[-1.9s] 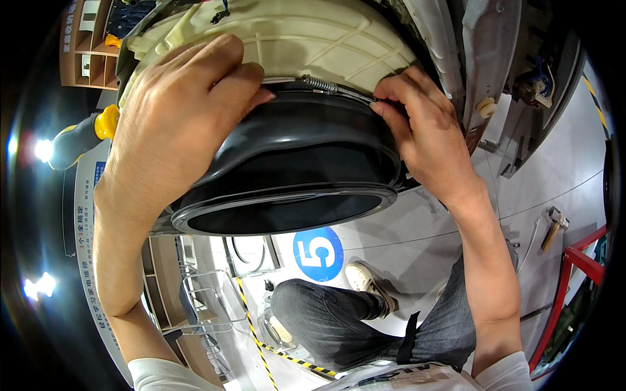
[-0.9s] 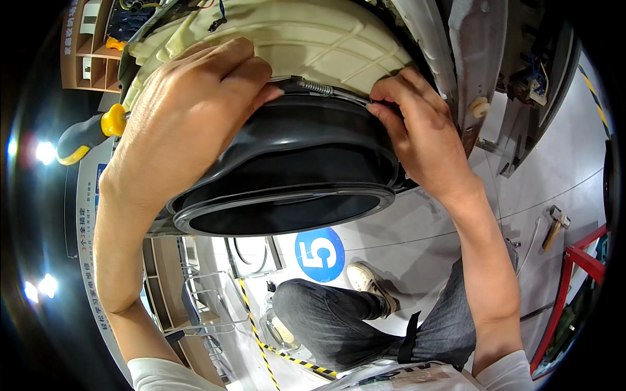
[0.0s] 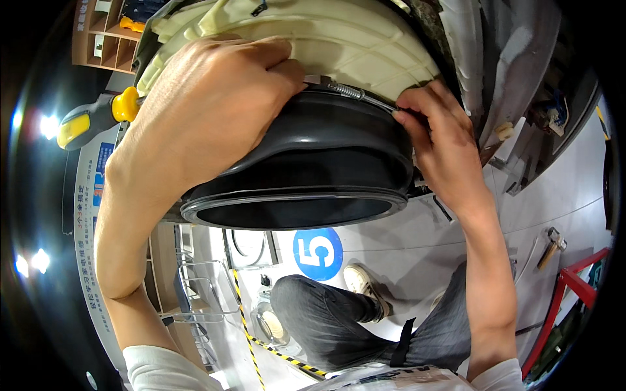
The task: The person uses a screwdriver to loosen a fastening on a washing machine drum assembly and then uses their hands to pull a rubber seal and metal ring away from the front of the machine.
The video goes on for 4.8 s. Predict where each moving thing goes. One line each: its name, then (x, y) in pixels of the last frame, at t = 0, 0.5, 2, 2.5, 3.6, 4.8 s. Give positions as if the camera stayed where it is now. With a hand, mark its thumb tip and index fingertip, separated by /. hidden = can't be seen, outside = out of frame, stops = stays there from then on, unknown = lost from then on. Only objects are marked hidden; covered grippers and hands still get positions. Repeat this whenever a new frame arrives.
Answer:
yellow and black flathead screwdriver: (123, 106) (123, 105) (129, 89) (127, 86) (126, 91) (162, 95)
left hand: (276, 94)/(286, 80) (271, 97)/(290, 81) (303, 83)/(301, 67) (301, 85)/(300, 73) (300, 89)/(304, 71) (317, 89)/(333, 71)

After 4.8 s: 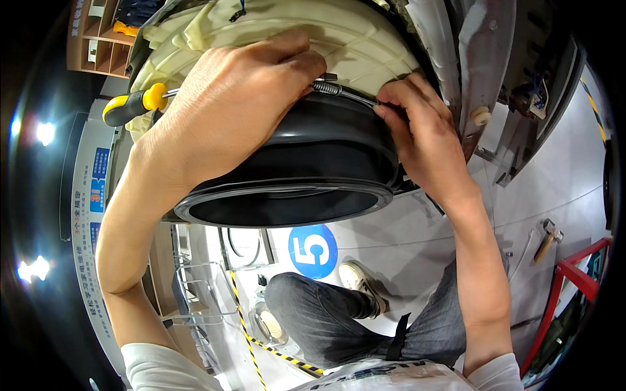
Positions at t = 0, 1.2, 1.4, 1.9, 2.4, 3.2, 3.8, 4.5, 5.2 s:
yellow and black flathead screwdriver: (153, 98) (157, 99) (155, 101) (154, 113) (140, 121) (138, 123) (138, 123) (139, 120) (139, 118)
left hand: (297, 86)/(312, 68) (295, 83)/(304, 70) (297, 84)/(306, 69) (303, 82)/(309, 65) (307, 83)/(310, 65) (308, 84)/(306, 63) (309, 85)/(304, 60) (308, 82)/(302, 58) (300, 76)/(299, 52)

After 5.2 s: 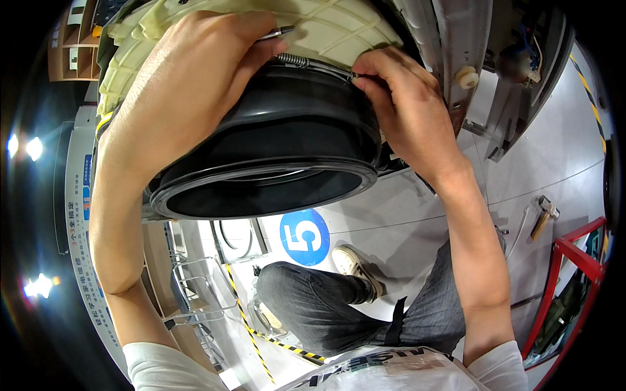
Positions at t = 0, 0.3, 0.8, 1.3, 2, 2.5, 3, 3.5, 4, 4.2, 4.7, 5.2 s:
yellow and black flathead screwdriver: (104, 119) (105, 121) (104, 121) (105, 121) (102, 123) (267, 36) (270, 39) (108, 121) (123, 111) (126, 111) (114, 120) (108, 124)
left hand: (263, 55)/(261, 31) (262, 56)/(262, 30) (256, 57)/(258, 30) (260, 55)/(259, 35) (263, 56)/(259, 38) (266, 56)/(257, 40) (265, 56)/(260, 36) (269, 53)/(259, 44) (268, 67)/(263, 43) (262, 68)/(256, 46) (268, 63)/(261, 44) (264, 65)/(254, 47)

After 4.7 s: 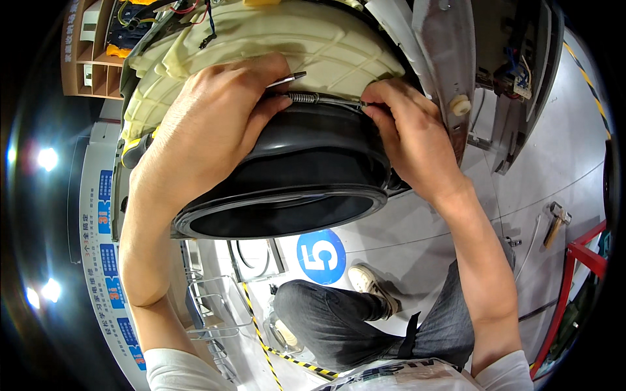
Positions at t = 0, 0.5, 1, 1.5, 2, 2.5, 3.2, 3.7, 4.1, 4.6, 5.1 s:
yellow and black flathead screwdriver: (142, 146) (136, 149) (134, 149) (136, 149) (134, 150) (134, 150) (134, 147) (136, 147) (284, 75) (284, 77) (279, 75)

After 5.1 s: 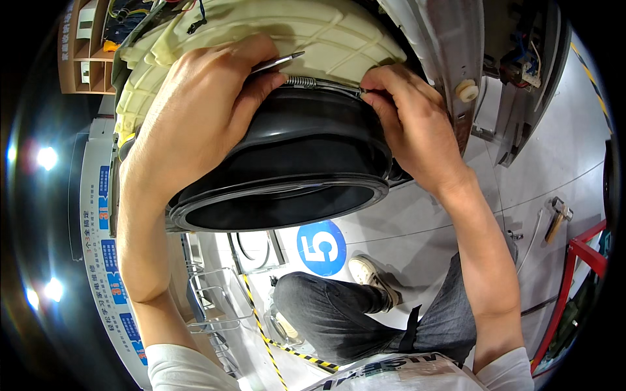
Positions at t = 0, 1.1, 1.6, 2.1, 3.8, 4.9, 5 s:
yellow and black flathead screwdriver: (272, 63) (163, 283) (208, 196) (219, 197) (128, 120) stops
metal clamp ring with spring screw: (302, 81) (355, 78) (395, 21) hidden (297, 84) stops
left hand: (272, 78)/(265, 60) (138, 230)/(149, 227) (212, 193)/(217, 190) (218, 191)/(217, 188) (258, 87)/(265, 67) (273, 78)/(266, 61) (266, 78)/(257, 62)
right hand: (373, 97)/(373, 86) (385, 93)/(386, 85) (418, 72)/(415, 52) (449, 72)/(438, 48) (365, 100)/(369, 87) (362, 96)/(364, 87) (362, 96)/(363, 88)

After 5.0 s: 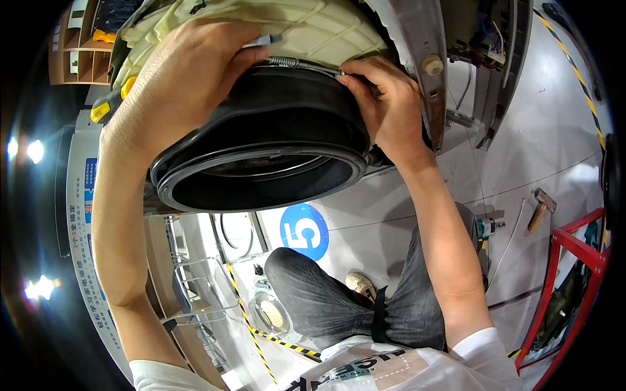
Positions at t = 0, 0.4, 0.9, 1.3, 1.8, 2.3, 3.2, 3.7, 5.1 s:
yellow and black flathead screwdriver: (125, 90) (121, 98) (265, 34) (265, 31) (260, 36) (113, 123) (115, 124) (119, 121) (137, 104)
small metal nut: (341, 72) (343, 72) (343, 73) (351, 72) (353, 75) (346, 69) (351, 60) (353, 68) hidden
left hand: (257, 57)/(250, 43) (262, 54)/(252, 40) (259, 57)/(258, 35) (255, 54)/(253, 38) (250, 57)/(246, 46) (245, 60)/(253, 42) (247, 66)/(250, 38) (256, 66)/(267, 48) (263, 69)/(257, 49)

